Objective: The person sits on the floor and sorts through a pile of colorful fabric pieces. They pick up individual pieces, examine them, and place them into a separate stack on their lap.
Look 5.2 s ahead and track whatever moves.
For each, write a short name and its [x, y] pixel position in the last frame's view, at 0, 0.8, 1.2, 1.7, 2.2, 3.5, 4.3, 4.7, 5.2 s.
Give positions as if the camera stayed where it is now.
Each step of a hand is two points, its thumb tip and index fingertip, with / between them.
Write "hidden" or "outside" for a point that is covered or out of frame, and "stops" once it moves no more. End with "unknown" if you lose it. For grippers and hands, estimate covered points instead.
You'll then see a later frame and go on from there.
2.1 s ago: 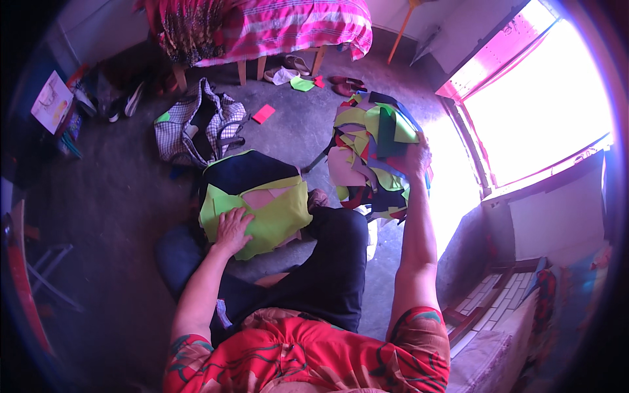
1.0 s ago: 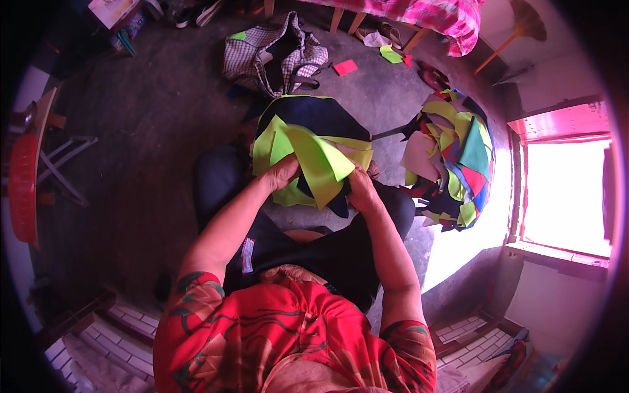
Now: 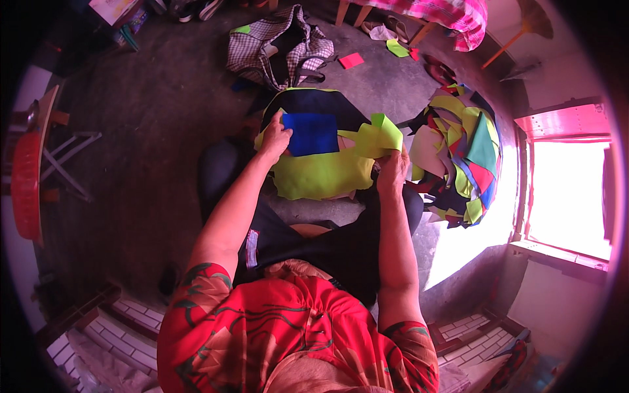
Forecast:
lime green fabric piece: [378, 138] [359, 141] [361, 141] [360, 140] [363, 135] [345, 133] stops
left hand: [293, 131]/[285, 111] [298, 159]/[301, 137] [300, 160]/[301, 139] [299, 161]/[302, 140] [298, 163]/[304, 142] [307, 181]/[314, 148] [298, 183]/[309, 145] [296, 183]/[307, 145] unknown
right hand: [397, 140]/[387, 134] [372, 149]/[371, 146] [349, 167]/[351, 152] [344, 164]/[344, 161] [340, 159]/[350, 139] [332, 173]/[341, 146] [365, 163]/[378, 141] [477, 187]/[489, 180] [498, 164]/[511, 164]

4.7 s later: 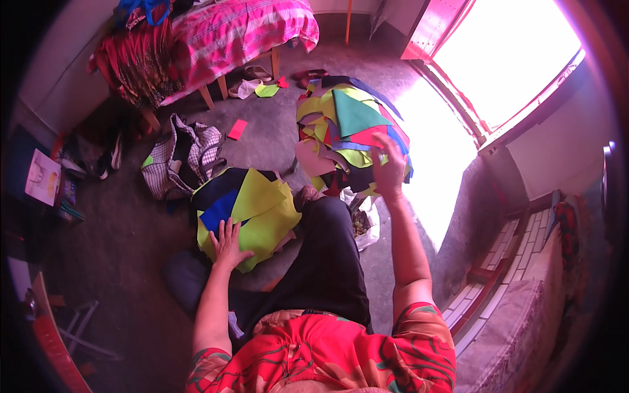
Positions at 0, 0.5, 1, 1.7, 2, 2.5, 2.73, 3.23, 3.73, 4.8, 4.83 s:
large navy fabric piece: [356, 84] [356, 84] [356, 84] [349, 82] [349, 82] [359, 82] [364, 80] [362, 85] [406, 72] hidden hidden
angular red fabric piece: hidden hidden hidden hidden hidden [406, 131] [402, 129] [404, 140] [413, 108] [219, 187] [219, 188]
white fabric piece: hidden hidden hidden hidden hidden hidden hidden hidden [390, 61] [215, 221] [216, 221]
right hand: [373, 149]/[376, 135] [390, 111]/[402, 99] [379, 108]/[385, 94] [382, 101]/[382, 96] [383, 103]/[381, 102] [397, 96]/[396, 98] [404, 91]/[399, 93] [399, 99]/[394, 100] [442, 66]/[434, 66] [249, 190]/[240, 198] [250, 190]/[242, 197]

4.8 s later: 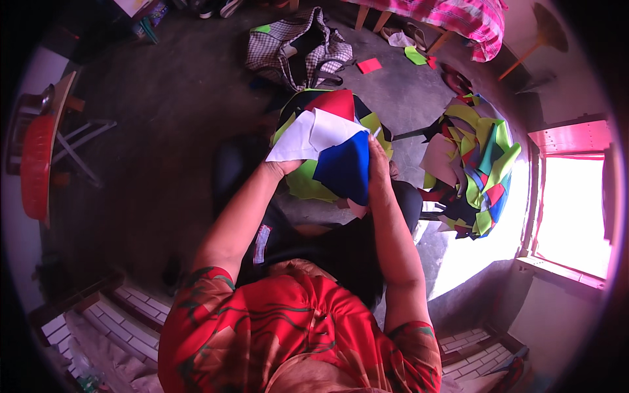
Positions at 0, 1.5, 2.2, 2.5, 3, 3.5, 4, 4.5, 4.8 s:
large navy fabric piece: hidden [267, 109] [314, 96] [310, 138] [313, 138] [326, 151] [313, 165] stops
angular red fabric piece: [333, 104] [347, 131] [354, 136] [354, 136] [354, 136] [354, 136] [354, 136] [352, 119] [332, 112]
white fabric piece: [314, 135] [376, 129] [401, 129] [391, 131] [402, 132] [401, 132] [398, 131] [396, 129] [392, 128]
large blue fabric piece: [344, 165] [387, 166] [400, 166] [398, 166] [402, 168] [401, 169] [400, 170] [399, 166] [397, 166]
left hand: [315, 125]/[327, 123] [244, 93]/[265, 86] [275, 65]/[298, 65] [284, 101]/[279, 102] [285, 110]/[269, 94] [317, 123]/[311, 109] [345, 129]/[334, 123] [346, 113]/[340, 111] [317, 107]/[316, 97]
right hand: [370, 135]/[355, 133] [414, 136]/[395, 130] [431, 143]/[413, 132] [430, 144]/[417, 137] [435, 147]/[423, 141] [437, 148]/[422, 139] [432, 147]/[418, 140] [431, 144]/[415, 137] [428, 142]/[412, 135]

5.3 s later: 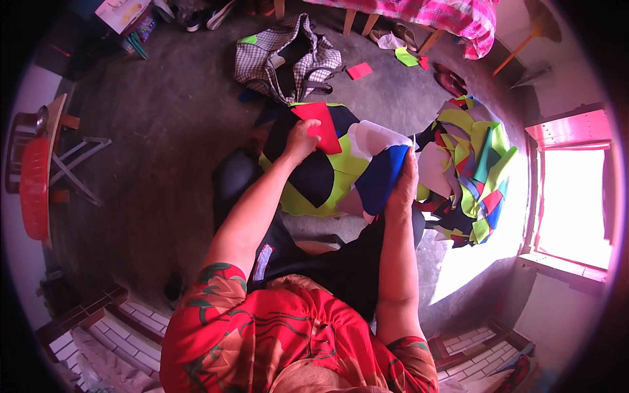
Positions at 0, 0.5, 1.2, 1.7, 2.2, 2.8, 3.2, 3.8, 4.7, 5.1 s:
white fabric piece: [374, 139] [375, 140] [322, 156] [314, 150] [313, 146] [310, 141] [308, 150] [295, 159] [349, 142] [349, 142]
large blue fabric piece: [381, 177] [381, 177] [351, 178] [341, 174] [335, 172] [346, 164] [373, 164] [399, 174] stops
curved red fabric piece: hidden hidden hidden [357, 209] [355, 203] [357, 199] [366, 198] hidden hidden hidden
white strip with writing: hidden hidden [377, 137] [367, 139] [363, 138] [388, 140] hidden hidden hidden hidden
left hand: [318, 137]/[319, 122] [312, 142]/[308, 129] [316, 156]/[321, 153] [300, 133]/[306, 134] [297, 129]/[302, 129] [292, 124]/[298, 127] [284, 120]/[290, 125] [295, 131]/[295, 127] [313, 140]/[316, 117] [336, 178]/[345, 168]
right hand: [414, 149]/[401, 146] [411, 149]/[399, 146] [372, 146]/[363, 145] [355, 153]/[358, 146] [362, 148]/[359, 148] [383, 146]/[379, 150] [409, 149]/[401, 145] [427, 156]/[414, 146] [425, 155]/[418, 152] [426, 156]/[420, 153]

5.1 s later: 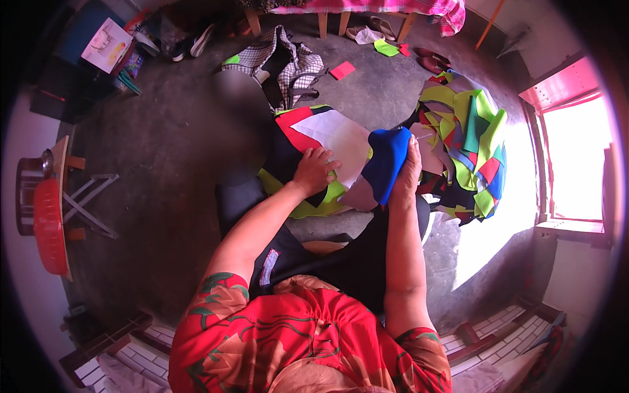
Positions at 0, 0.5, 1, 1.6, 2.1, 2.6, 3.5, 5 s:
white fabric piece: [337, 139] [338, 140] [336, 148] [291, 147] stops
large blue fabric piece: [386, 161] [390, 161] [389, 161] [351, 167] [326, 165] [296, 153] [323, 126] [323, 126]
curved red fabric piece: hidden hidden hidden hidden [351, 196] [355, 174] [359, 168] [335, 190]
white strip with writing: hidden hidden hidden [377, 131] [359, 133] [366, 138] [370, 137] [314, 167]
left hand: [331, 176]/[338, 165] [340, 170]/[341, 167] [330, 182]/[328, 180] [326, 181]/[322, 160] [318, 161]/[321, 156] [302, 146]/[301, 134] [299, 140]/[295, 129] [325, 183]/[332, 175]
right hand: [412, 138]/[405, 136] [415, 139]/[408, 136] [415, 138]/[407, 135] [369, 140]/[363, 139] [356, 140]/[350, 142] [363, 141]/[357, 143] [369, 141]/[364, 142] [335, 154]/[331, 156]

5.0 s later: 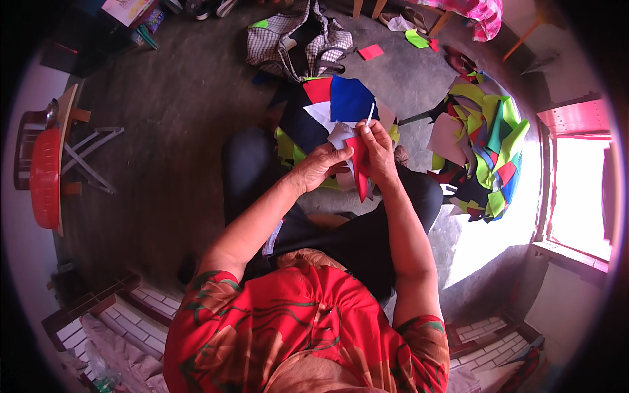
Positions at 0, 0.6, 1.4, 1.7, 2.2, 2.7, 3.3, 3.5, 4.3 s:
curved red fabric piece: [359, 162] [344, 146] [352, 143] [357, 146] [394, 130] [409, 128] [401, 130] [402, 129] [360, 163]
white strip with writing: [341, 136] [358, 177] [332, 131] [333, 133] [356, 121] [382, 111] [306, 148] [290, 143] [273, 140]
left hand: [351, 153]/[356, 148] [337, 137]/[340, 128] [342, 150]/[338, 147] [333, 137]/[338, 130] [335, 120]/[346, 103] [358, 116]/[371, 89] [263, 138]/[274, 118] [238, 139]/[250, 119] [236, 139]/[240, 138]
right hand: [365, 127]/[360, 127] [381, 120]/[377, 118] [341, 140]/[346, 132] [361, 128]/[356, 127] [413, 118]/[406, 115] [422, 120]/[417, 118] [426, 119]/[418, 121] [425, 120]/[418, 122] [353, 149]/[355, 137]

